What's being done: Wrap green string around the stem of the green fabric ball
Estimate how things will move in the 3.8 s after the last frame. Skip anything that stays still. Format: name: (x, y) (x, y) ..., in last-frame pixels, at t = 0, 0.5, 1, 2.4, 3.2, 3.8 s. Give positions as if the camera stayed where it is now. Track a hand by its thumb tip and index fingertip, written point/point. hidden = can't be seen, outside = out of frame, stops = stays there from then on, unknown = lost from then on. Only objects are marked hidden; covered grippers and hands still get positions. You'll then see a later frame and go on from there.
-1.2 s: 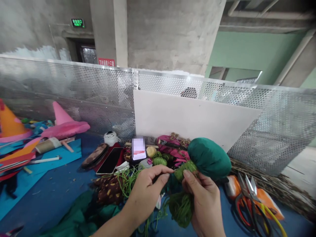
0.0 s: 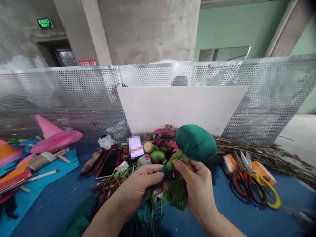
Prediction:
green fabric ball on a long stem: (195, 144) (194, 141) (193, 143) (203, 161) (210, 165) (194, 165)
bundle of green string: (177, 193) (174, 193) (171, 199) (192, 206) (199, 212) (230, 190)
left hand: (168, 173)/(173, 182) (170, 173)/(171, 177) (161, 171)/(164, 162) (163, 185)/(168, 184) (171, 182)/(178, 176) (154, 175)/(162, 169)
right hand: (173, 161)/(176, 165) (181, 158)/(181, 168) (182, 173)/(173, 180) (183, 169)/(182, 183) (183, 162)/(187, 180) (211, 155)/(216, 165)

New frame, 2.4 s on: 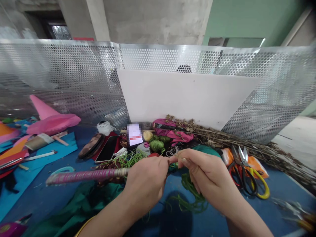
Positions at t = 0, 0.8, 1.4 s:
green fabric ball on a long stem: (203, 151) (210, 156) (194, 155)
bundle of green string: (192, 193) (197, 199) (230, 180)
left hand: (161, 172)/(166, 171) (170, 170)/(177, 165) (152, 162)/(161, 157)
right hand: (184, 158)/(182, 171) (184, 151)/(186, 168) (214, 146)/(217, 156)

